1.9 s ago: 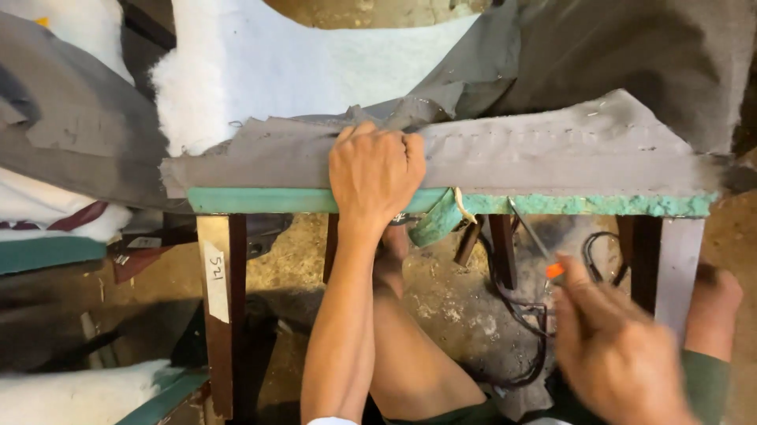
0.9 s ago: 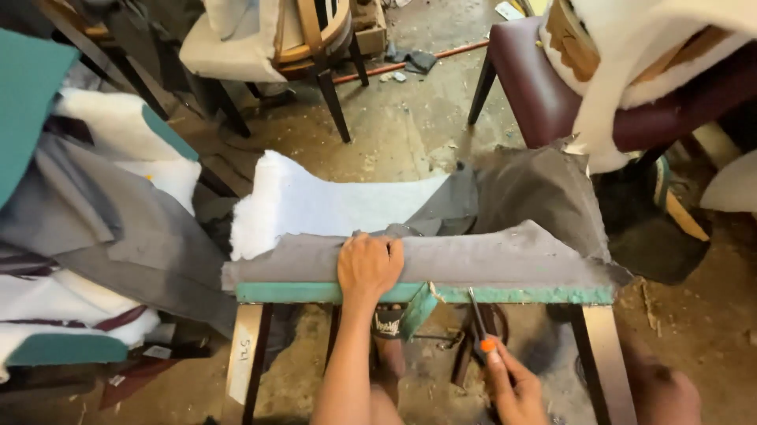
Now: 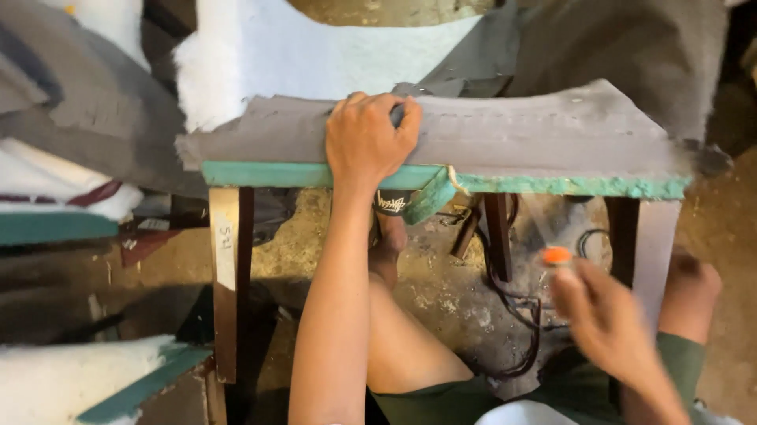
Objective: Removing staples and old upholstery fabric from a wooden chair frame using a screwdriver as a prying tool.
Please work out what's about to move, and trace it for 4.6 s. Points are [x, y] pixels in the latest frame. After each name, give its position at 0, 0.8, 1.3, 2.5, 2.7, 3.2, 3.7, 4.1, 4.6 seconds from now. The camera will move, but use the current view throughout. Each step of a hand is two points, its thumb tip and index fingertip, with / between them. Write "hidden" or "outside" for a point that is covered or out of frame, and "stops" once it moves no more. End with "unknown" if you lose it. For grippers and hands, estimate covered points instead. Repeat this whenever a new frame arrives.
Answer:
orange and gray screwdriver: [556, 255] [586, 254] [602, 253] [545, 243] [521, 216] [651, 262] [628, 251] [593, 248] [640, 238]
wooden chair with gray fabric and white padding: [444, 142] [452, 138] [451, 137] [449, 132] [455, 132] [483, 133] [473, 132] [468, 133] [470, 138]
left hand: [409, 103]/[405, 110] [405, 115]/[398, 135] [402, 110]/[392, 133] [402, 113]/[397, 130] [401, 113]/[400, 126] [451, 75]/[437, 100] [532, 104]/[488, 132] [528, 103]/[488, 137] [528, 100]/[492, 126]
right hand: [565, 275]/[561, 305] [589, 275]/[594, 246] [605, 278]/[617, 236] [582, 241]/[530, 223] [541, 209]/[492, 203] [659, 294]/[663, 252] [636, 276]/[631, 245] [596, 267]/[601, 236] [648, 254]/[640, 228]

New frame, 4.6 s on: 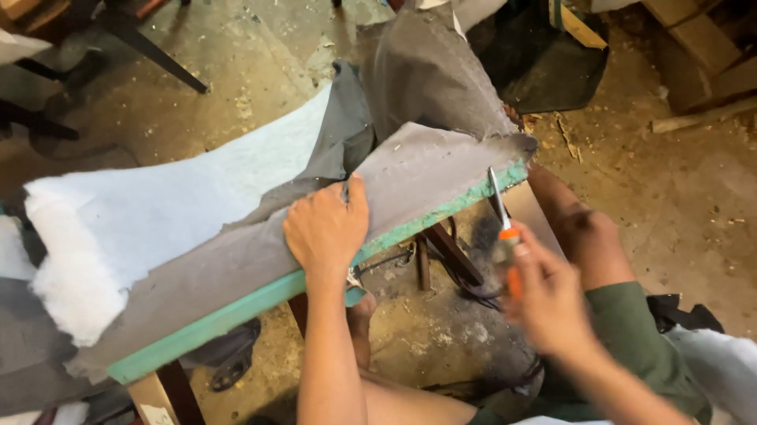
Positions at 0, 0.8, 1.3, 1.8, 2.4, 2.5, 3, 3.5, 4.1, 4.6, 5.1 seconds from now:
orange and gray screwdriver: [509, 235] [584, 215] [586, 198] [591, 194] [573, 190] [569, 188] [545, 186] [597, 208] [605, 197] [574, 200] hidden
wooden chair with gray fabric and white padding: [322, 233] [337, 222] [350, 210] [349, 213] [346, 220] [342, 220] [341, 218] [354, 210] [341, 216] [362, 222] [363, 187]
left hand: [354, 177]/[348, 202] [348, 178]/[342, 219] [346, 177]/[343, 217] [347, 176]/[341, 216] [348, 179]/[344, 222] [345, 177]/[343, 221] [344, 174]/[342, 218] [435, 162]/[378, 123] [535, 171]/[522, 169] [189, 226]/[91, 225] [240, 362]/[250, 316]
right hand: [517, 248]/[508, 223] [601, 240]/[584, 202] [605, 207]/[589, 180] [609, 202]/[586, 176] [585, 198]/[573, 176] [579, 193]/[567, 176] [537, 169]/[553, 195] [599, 191]/[603, 221] [585, 216]/[602, 188] [567, 223]/[581, 190] unknown

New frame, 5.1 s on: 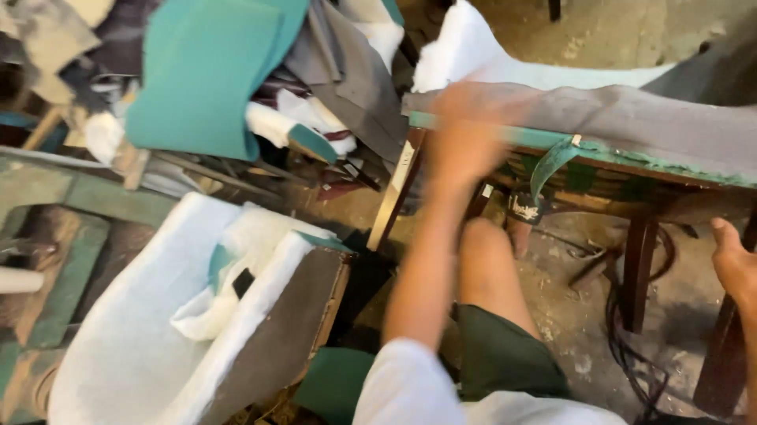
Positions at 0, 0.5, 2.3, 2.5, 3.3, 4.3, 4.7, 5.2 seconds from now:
wooden chair with gray fabric and white padding: [645, 106] [661, 99] hidden hidden [746, 112] outside outside outside
teal fabric trim strip: [551, 163] [551, 163] [551, 163] [551, 163] [551, 163] [726, 207] [692, 198] [670, 202]
left hand: [502, 112]/[527, 94] [446, 238]/[437, 237] [424, 268]/[425, 281] [449, 225]/[451, 228] [605, 227]/[592, 226] [738, 129]/[732, 138] [715, 143]/[721, 146] [706, 133]/[713, 142]

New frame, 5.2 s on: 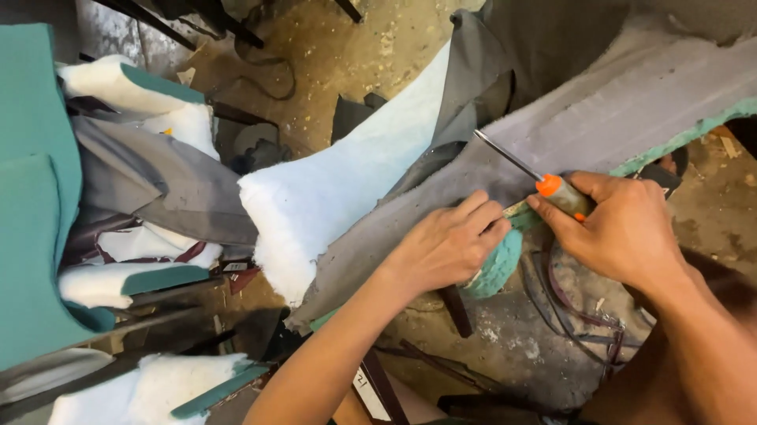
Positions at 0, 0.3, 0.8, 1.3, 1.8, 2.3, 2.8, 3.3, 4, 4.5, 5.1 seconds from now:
wooden chair with gray fabric and white padding: [544, 153] [540, 152] [543, 162] [538, 155] [528, 167] [538, 168] [523, 173] [524, 169] [524, 174] [522, 167] [522, 174]
teal fabric trim strip: [499, 260] [482, 265] [499, 230] [490, 230] [502, 245] [504, 265] [491, 232] [483, 251] [477, 247] [491, 241] [480, 292]
left hand: [477, 224]/[488, 232] [458, 245]/[472, 245] [492, 237]/[486, 218] [487, 245]/[483, 234] [527, 279]/[490, 231] [484, 250]/[479, 248] [476, 233]/[466, 242] [482, 266]/[469, 226] [486, 252]/[459, 239] [463, 251]/[458, 252] [468, 274]/[466, 255]
right hand: [539, 200]/[567, 216] [537, 198]/[558, 203] [537, 199]/[571, 211] [535, 199]/[572, 212] [536, 198]/[563, 209] [539, 198]/[574, 213] [539, 195]/[565, 200] [539, 194]/[578, 213] [538, 196]/[576, 213] [539, 197]/[576, 213] [538, 198]/[569, 211]

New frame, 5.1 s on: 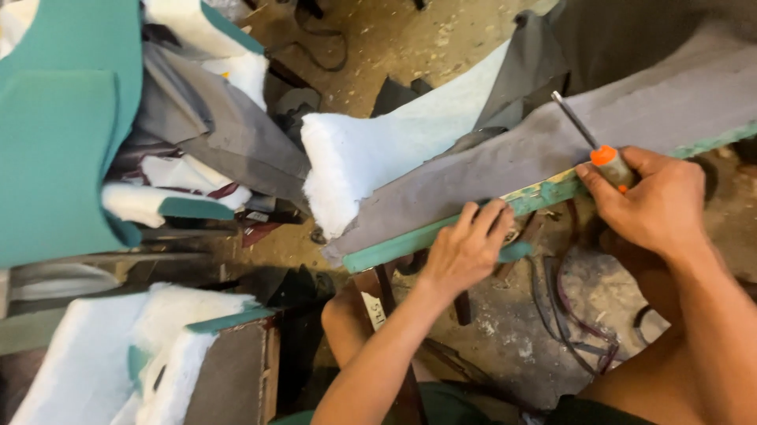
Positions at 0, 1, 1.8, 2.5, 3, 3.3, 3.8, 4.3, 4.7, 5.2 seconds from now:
orange and gray screwdriver: [603, 156] [599, 150] [602, 154] [606, 154] [610, 152] [606, 154] [608, 154] [605, 162] [629, 150] [652, 170]
wooden chair with gray fabric and white padding: [585, 132] [576, 132] [572, 131] [584, 134] [588, 130] [587, 133] [587, 132] [593, 141] [567, 139] [570, 141]
teal fabric trim strip: [509, 251] [470, 273] [475, 269] [482, 258] [454, 226] [456, 251] [473, 219] [502, 212] [464, 255] [445, 228]
left hand: [507, 226]/[509, 208] [478, 229]/[480, 221] [474, 228]/[442, 226] [453, 232]/[453, 235] [452, 227]/[461, 225] [448, 229]/[450, 235] [488, 211]/[493, 219] [513, 190]/[511, 189] [460, 217]/[436, 219] [440, 235]/[434, 252]
right hand: [587, 169]/[612, 187] [584, 168]/[614, 185] [585, 164]/[612, 183] [587, 165]/[625, 192] [591, 163]/[622, 187] [588, 167]/[610, 181] [591, 166]/[622, 186] [592, 170]/[617, 184] [600, 164]/[621, 161] [608, 186]/[621, 214]

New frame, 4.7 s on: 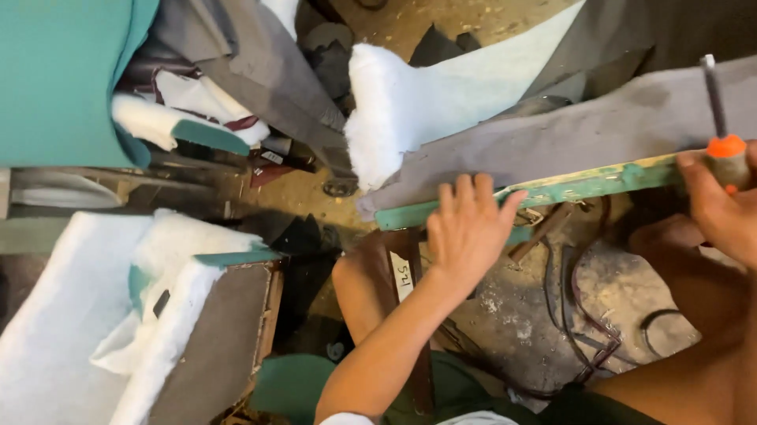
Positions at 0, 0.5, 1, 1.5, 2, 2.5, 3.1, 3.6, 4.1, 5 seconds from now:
orange and gray screwdriver: [725, 146] [746, 174] [526, 214] [534, 222] [543, 200] [547, 162] [553, 129] [561, 130] [562, 131] [573, 134]
wooden chair with gray fabric and white padding: [651, 124] [653, 127] [624, 133] [602, 133] [593, 131] [594, 133] [609, 121] [645, 118] [625, 113] [627, 110]
teal fabric trim strip: [513, 235] [497, 202] [477, 227] [488, 225] [499, 226] [496, 217] [502, 228] [504, 214] [498, 212] [505, 219]
left hand: [522, 192]/[485, 191] [489, 209]/[480, 227] [469, 196]/[480, 188] [484, 183]/[465, 155] [483, 180]/[466, 162] [484, 199]/[490, 192] [504, 189]/[477, 206] [473, 200]/[480, 198] [470, 209]/[484, 190] [497, 202]/[498, 201]
right hand: [686, 158]/[708, 158] [687, 184]/[690, 217] [502, 210]/[510, 213] [507, 216]/[517, 209] [519, 202]/[525, 202] [520, 174]/[538, 181] [525, 144]/[547, 176] [535, 146]/[561, 178] [534, 147]/[552, 177] [541, 145]/[547, 175]

